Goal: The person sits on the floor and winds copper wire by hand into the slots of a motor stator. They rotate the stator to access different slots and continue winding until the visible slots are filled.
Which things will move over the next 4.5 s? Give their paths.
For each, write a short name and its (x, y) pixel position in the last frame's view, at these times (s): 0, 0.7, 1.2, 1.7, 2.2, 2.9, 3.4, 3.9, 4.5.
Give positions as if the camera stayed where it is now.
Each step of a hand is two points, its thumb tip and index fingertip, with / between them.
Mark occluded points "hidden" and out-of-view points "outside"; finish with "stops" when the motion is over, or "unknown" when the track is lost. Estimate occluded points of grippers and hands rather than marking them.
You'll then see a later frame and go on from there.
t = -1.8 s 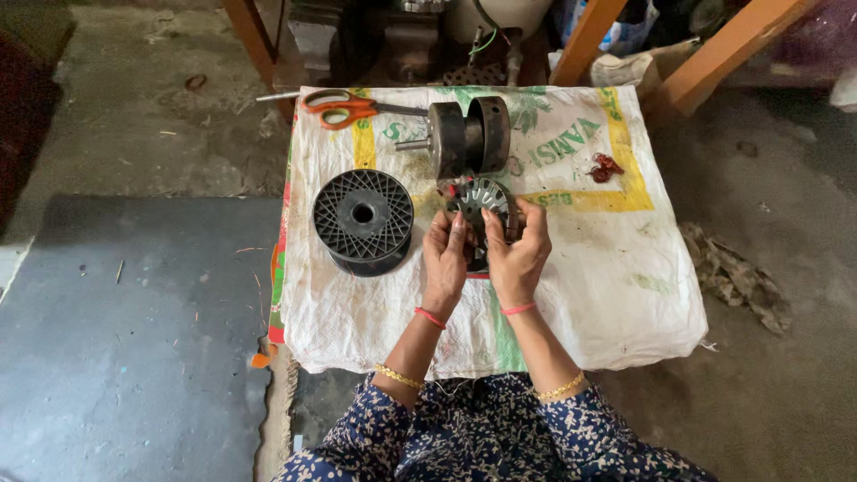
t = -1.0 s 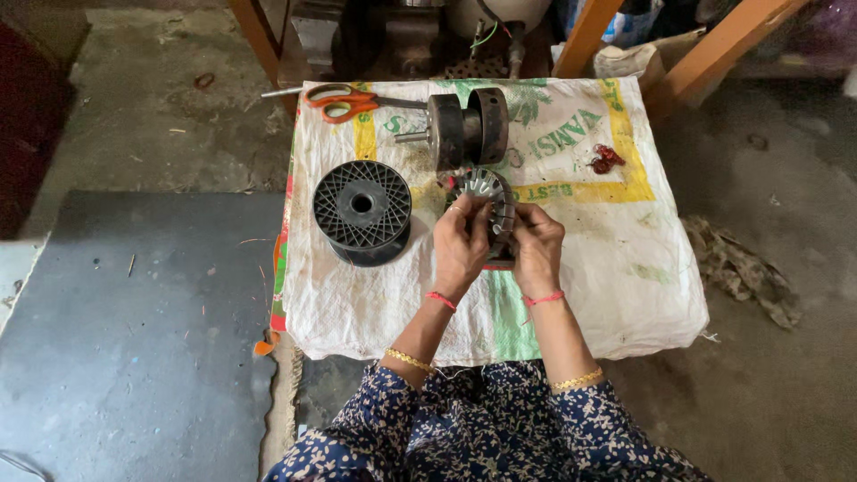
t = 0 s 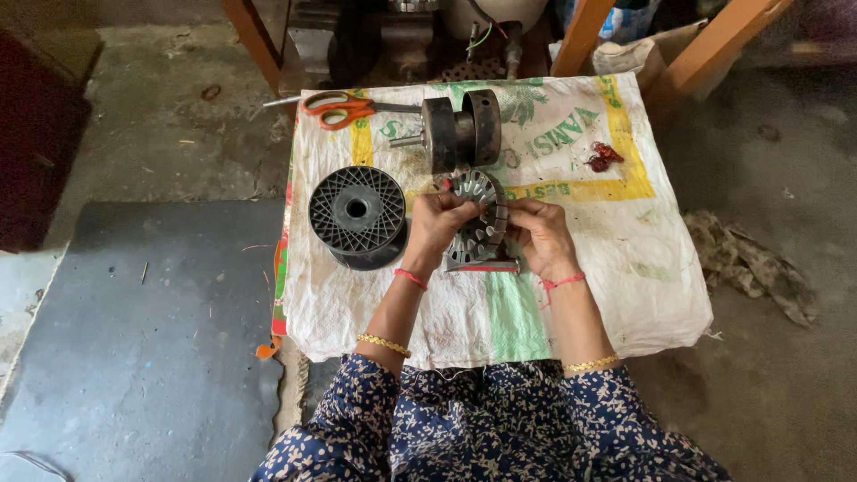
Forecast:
thin copper wire: hidden hidden hidden (461, 236) (466, 247) (489, 218) (499, 212) hidden hidden
left hand: (477, 205)/(477, 208) (476, 207)/(472, 210) (466, 207)/(467, 205) (459, 240)/(456, 225) (465, 251)/(463, 243) (478, 210)/(475, 218) (493, 205)/(481, 206) (498, 202)/(487, 202) (494, 203)/(480, 203)
right hand: (508, 212)/(502, 205) (503, 215)/(501, 210) (509, 212)/(504, 207) (466, 248)/(460, 238) (476, 249)/(470, 238) (496, 219)/(495, 225) (509, 212)/(509, 216) (518, 213)/(520, 214) (516, 212)/(518, 215)

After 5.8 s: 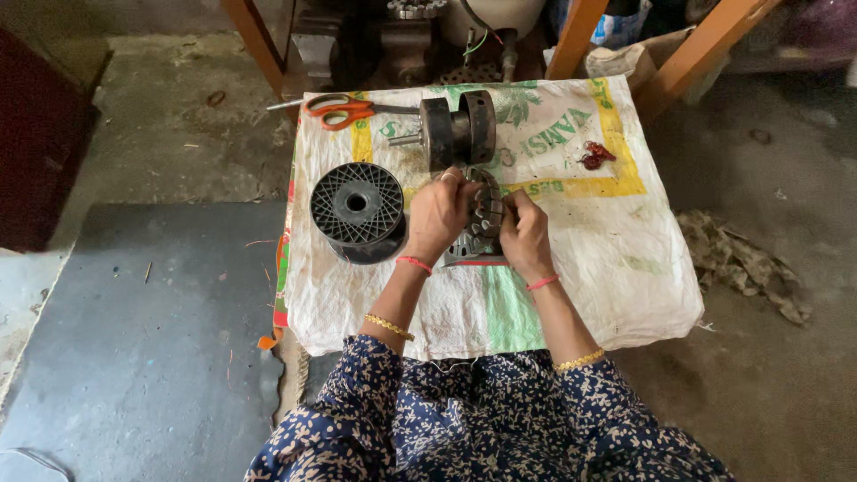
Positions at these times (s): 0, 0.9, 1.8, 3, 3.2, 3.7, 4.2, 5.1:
left hand: (476, 184)/(461, 189) (450, 239)/(444, 245) (478, 215)/(473, 222) (479, 182)/(470, 187) (476, 180)/(466, 191) (467, 185)/(464, 197) (428, 220)/(420, 231) (449, 258)/(445, 271)
right hand: (506, 208)/(506, 206) (495, 219)/(499, 205) (484, 233)/(487, 233) (505, 203)/(505, 206) (506, 202)/(504, 205) (501, 215)/(495, 213) (501, 213)/(497, 212) (463, 216)/(477, 198)

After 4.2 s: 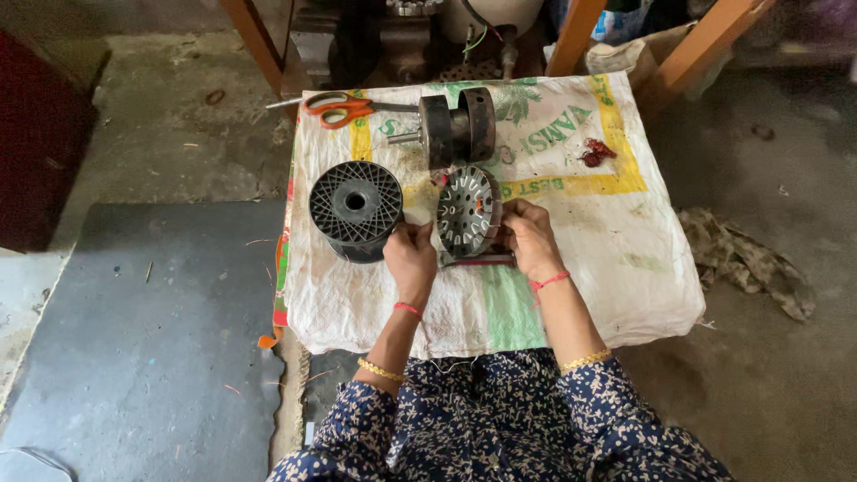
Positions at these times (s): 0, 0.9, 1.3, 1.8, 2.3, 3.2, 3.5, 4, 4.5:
left hand: (427, 222)/(420, 232) (449, 259)/(444, 273) (414, 233)/(425, 244) (420, 244)/(427, 256) (418, 241)/(427, 253) (483, 200)/(472, 203) (484, 199)/(472, 201) (478, 195)/(469, 201) (471, 186)/(466, 197)
right hand: (501, 214)/(497, 213) (462, 218)/(477, 200) (468, 210)/(476, 210) (464, 219)/(469, 209) (454, 247)/(452, 236) (505, 216)/(509, 218) (508, 210)/(511, 211) (508, 208)/(508, 211) (506, 194)/(502, 204)

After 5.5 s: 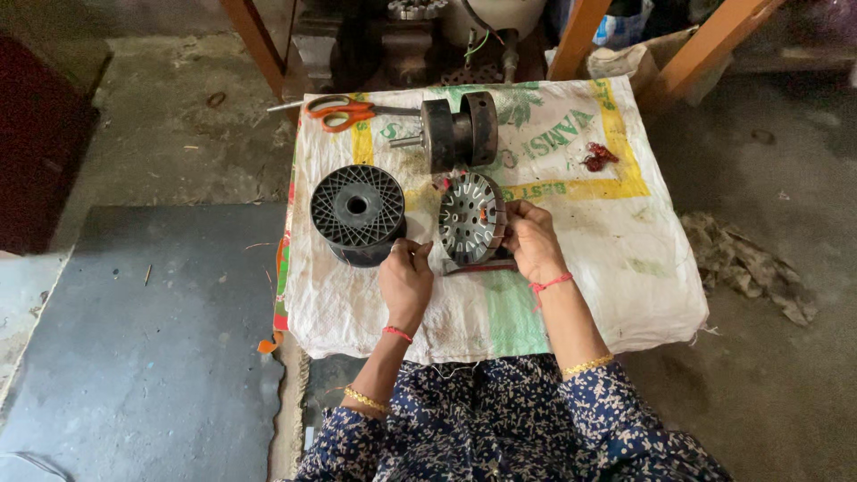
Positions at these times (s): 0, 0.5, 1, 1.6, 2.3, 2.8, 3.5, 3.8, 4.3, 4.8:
thin copper wire: hidden (471, 272) (473, 239) (502, 218) (505, 211) hidden hidden hidden hidden (455, 267)
left hand: (425, 245)/(417, 254) (462, 280)/(461, 287) (468, 229)/(460, 237) (491, 211)/(485, 214) (488, 207)/(480, 210) (490, 202)/(485, 207) (489, 198)/(480, 207) (461, 199)/(455, 204) (430, 238)/(424, 247) (448, 264)/(443, 267)
right hand: (501, 214)/(499, 210) (472, 258)/(465, 243) (482, 251)/(480, 246) (512, 222)/(511, 223) (518, 212)/(518, 211) (517, 213)/(516, 216) (514, 202)/(513, 210) (510, 216)/(509, 214) (527, 209)/(526, 212) (464, 269)/(464, 262)

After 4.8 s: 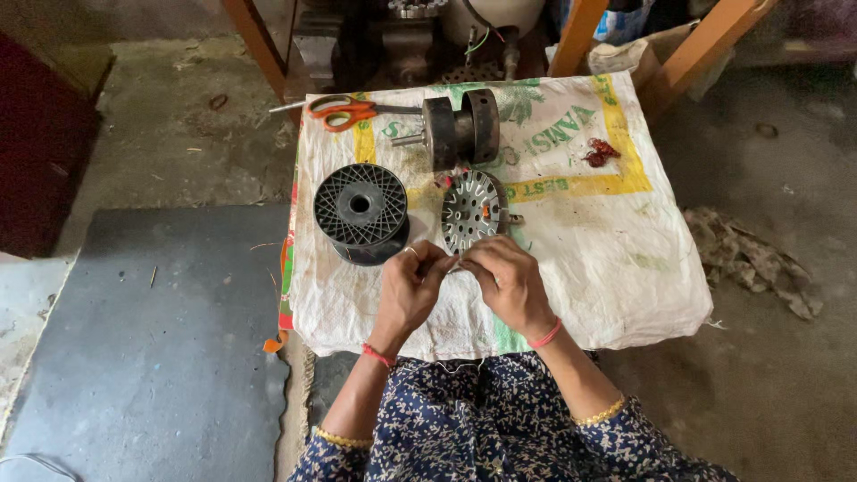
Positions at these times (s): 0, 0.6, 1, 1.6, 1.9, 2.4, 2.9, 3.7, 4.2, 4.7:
thin copper wire: (458, 261) (508, 218) hidden hidden hidden hidden hidden hidden hidden hidden
left hand: (451, 258)/(446, 262) (494, 209)/(488, 207) (495, 204)/(487, 204) (481, 199)/(477, 206) (470, 192)/(471, 202) (478, 180)/(478, 193) (469, 178)/(470, 190) (438, 225)/(439, 233) (433, 232)/(432, 241) (429, 229)/(429, 239)
right hand: (467, 263)/(466, 256) (516, 221)/(517, 225) (521, 209)/(520, 214) (517, 207)/(515, 216) (519, 209)/(517, 219) (519, 203)/(517, 213) (515, 199)/(511, 206) (476, 214)/(503, 195) (484, 205)/(505, 193) (483, 205)/(511, 193)

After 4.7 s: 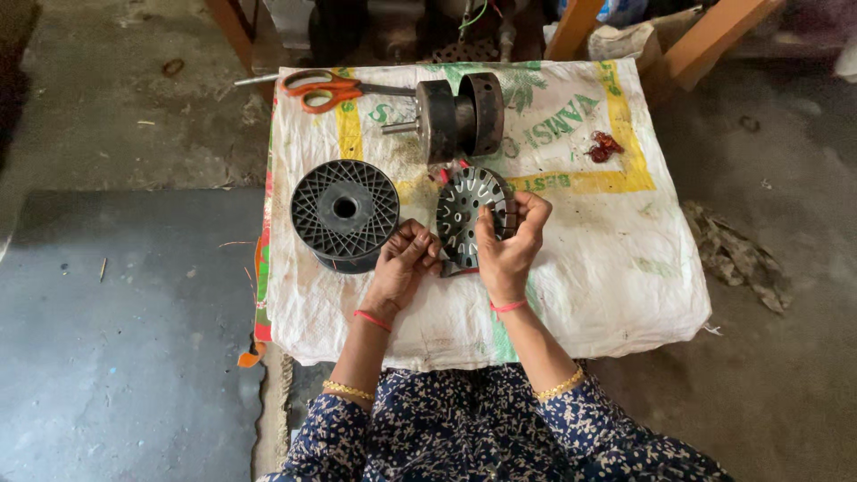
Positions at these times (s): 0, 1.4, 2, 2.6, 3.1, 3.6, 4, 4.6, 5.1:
left hand: (423, 232)/(422, 242) (427, 232)/(426, 241) (428, 231)/(425, 241) (436, 230)/(436, 240) (428, 230)/(427, 241) (458, 253)/(456, 257) (465, 257)/(458, 273) (474, 272)/(461, 271) (468, 282)/(463, 277)
right hand: (484, 209)/(514, 198) (475, 222)/(508, 224) (482, 210)/(504, 225) (516, 209)/(522, 204) (531, 213)/(532, 214) (522, 214)/(526, 213) (523, 217)/(525, 217) (489, 272)/(475, 247) (472, 265)/(473, 257)

